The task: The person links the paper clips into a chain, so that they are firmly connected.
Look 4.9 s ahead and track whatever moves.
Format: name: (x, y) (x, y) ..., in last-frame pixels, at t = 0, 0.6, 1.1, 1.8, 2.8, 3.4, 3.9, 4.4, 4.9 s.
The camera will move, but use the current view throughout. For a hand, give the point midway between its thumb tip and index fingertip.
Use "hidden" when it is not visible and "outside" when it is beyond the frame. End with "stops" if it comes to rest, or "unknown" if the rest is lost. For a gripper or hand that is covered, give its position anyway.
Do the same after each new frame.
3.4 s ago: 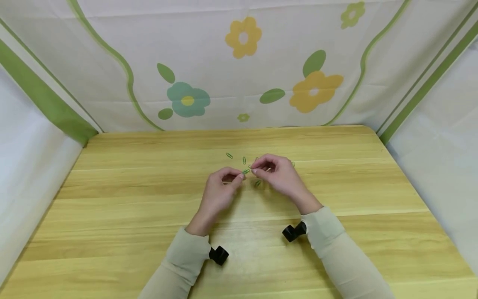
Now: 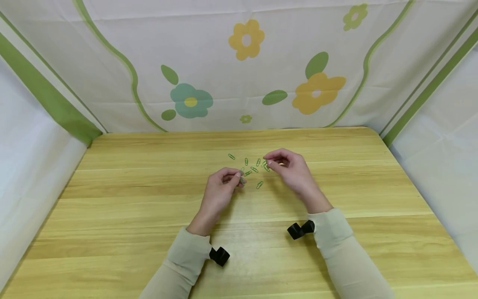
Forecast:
green paper clip: (264, 163) (250, 169) (249, 170) (247, 174) (249, 172) (248, 174) (236, 169) stops
right hand: (266, 161) (253, 166) (251, 168) (248, 174) (253, 173) (250, 175) (261, 180) (262, 184) (262, 185)

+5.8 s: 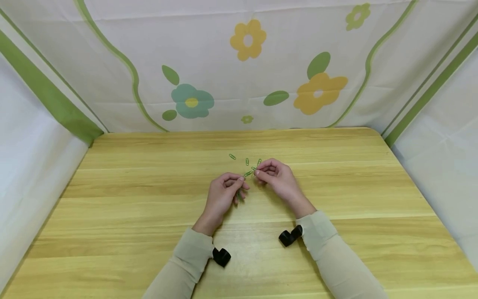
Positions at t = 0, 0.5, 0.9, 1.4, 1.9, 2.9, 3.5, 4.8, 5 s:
green paper clip: (255, 169) (251, 173) (248, 173) stops
right hand: (256, 172) (253, 171) (250, 174) (249, 175) (248, 177) (247, 177) (247, 172) (246, 173) (250, 170)

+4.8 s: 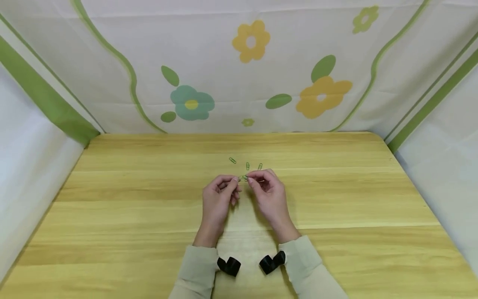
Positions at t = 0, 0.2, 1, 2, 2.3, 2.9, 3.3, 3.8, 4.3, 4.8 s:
green paper clip: (246, 177) (248, 177) (247, 178) (231, 173) (228, 172) (234, 174) (237, 173) (239, 176) (233, 172) (231, 172)
green paper clip: hidden hidden hidden hidden (268, 172) (266, 172) (264, 168) (255, 172) (250, 169) (250, 167)
left hand: (239, 180) (240, 179) (246, 185) (229, 175) (227, 175) (232, 176) (235, 176) (238, 178) (231, 173) (231, 173)
right hand: (248, 178) (252, 175) (250, 176) (267, 174) (273, 173) (269, 176) (267, 169) (256, 171) (253, 169) (251, 167)

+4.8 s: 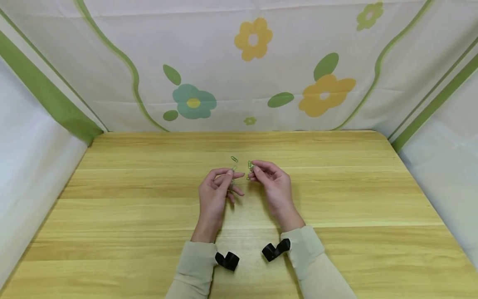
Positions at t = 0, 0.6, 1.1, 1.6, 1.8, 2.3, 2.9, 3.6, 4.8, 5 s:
green paper clip: (233, 170) (236, 170) (237, 170) (238, 170) (238, 171) (240, 172) (241, 174) (240, 174) (243, 177) (245, 180)
green paper clip: (252, 166) (251, 167) (250, 167) (251, 167) (250, 168) (247, 170) (245, 170) (244, 171) (246, 174) (247, 176)
left hand: (233, 171) (235, 172) (235, 173) (236, 173) (236, 173) (237, 175) (239, 176) (237, 176) (244, 179) (247, 180)
right hand: (253, 166) (251, 166) (251, 167) (249, 167) (250, 170) stops

